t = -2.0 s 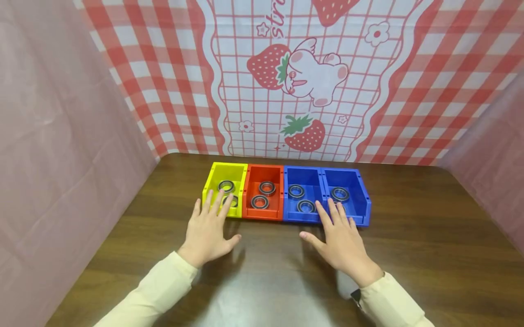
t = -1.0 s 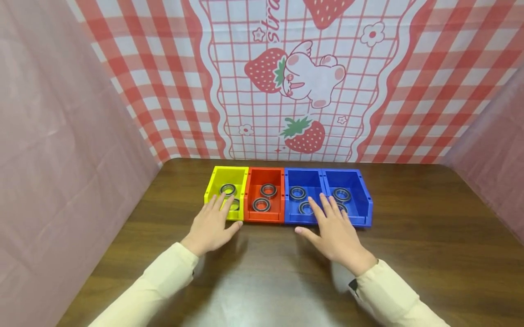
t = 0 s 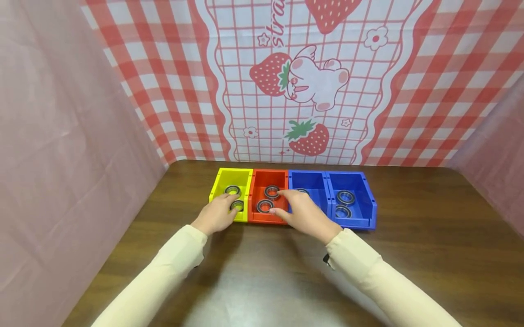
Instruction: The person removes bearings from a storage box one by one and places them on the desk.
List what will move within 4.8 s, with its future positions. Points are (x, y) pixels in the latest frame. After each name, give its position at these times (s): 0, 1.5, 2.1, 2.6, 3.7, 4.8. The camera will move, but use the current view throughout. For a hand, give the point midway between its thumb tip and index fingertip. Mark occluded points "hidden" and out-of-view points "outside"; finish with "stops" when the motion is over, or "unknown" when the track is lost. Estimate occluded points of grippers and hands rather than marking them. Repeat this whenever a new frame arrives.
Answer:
right hand: (278, 202) (260, 194) (258, 193) (255, 192) stops

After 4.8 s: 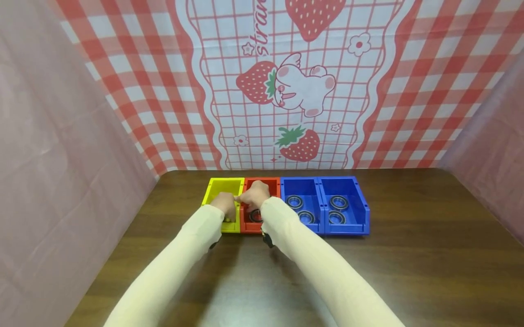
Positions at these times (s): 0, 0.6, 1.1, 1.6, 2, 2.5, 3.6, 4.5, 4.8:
black and silver ball bearing: hidden hidden hidden hidden (229, 207) (226, 210) (220, 221) (206, 236) (203, 241)
left hand: (239, 215) (239, 215) (239, 214) (238, 215) (239, 207) (239, 210) (234, 217) (218, 237) (214, 242)

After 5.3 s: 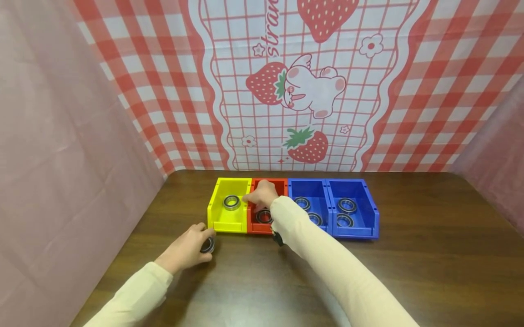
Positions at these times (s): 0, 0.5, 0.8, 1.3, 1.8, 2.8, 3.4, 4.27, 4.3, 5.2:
left hand: (218, 245) (218, 246) (218, 245) (218, 246) (218, 246) (217, 247) (225, 240) (238, 215) (238, 214) (241, 199)

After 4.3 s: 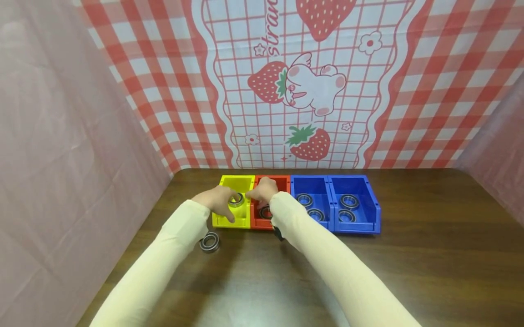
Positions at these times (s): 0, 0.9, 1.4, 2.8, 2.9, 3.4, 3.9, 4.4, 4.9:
left hand: (242, 210) (244, 196) (246, 199) (246, 202) (247, 201) (248, 198) (249, 195) stops

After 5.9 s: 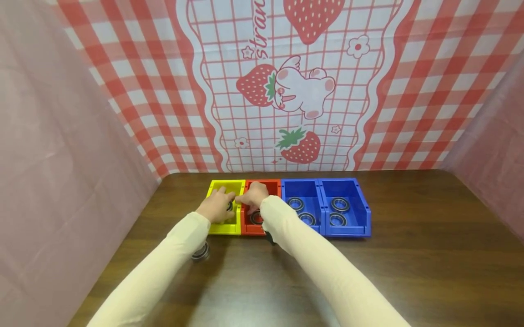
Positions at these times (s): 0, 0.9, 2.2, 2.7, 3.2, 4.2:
black and silver ball bearing: (228, 205) (222, 211) (227, 225) (226, 235) (227, 244) (226, 252)
left hand: (240, 204) (236, 212) (240, 225) (240, 235) (239, 245) (240, 251)

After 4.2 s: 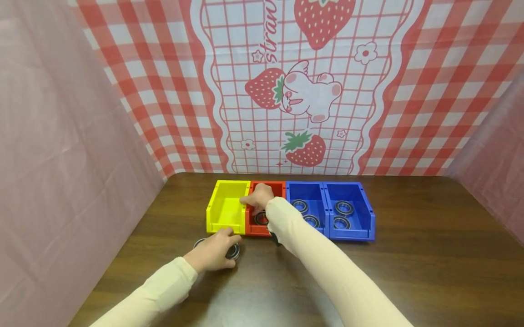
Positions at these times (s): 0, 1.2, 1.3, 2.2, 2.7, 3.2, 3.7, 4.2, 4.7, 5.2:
left hand: (244, 251) (240, 252) (241, 252) (242, 246) (252, 235) (262, 220) (268, 210) (272, 205) (276, 210) (276, 212)
right hand: (251, 201) (251, 201) (251, 201) (251, 201) (260, 205) (278, 189) (290, 197) stops

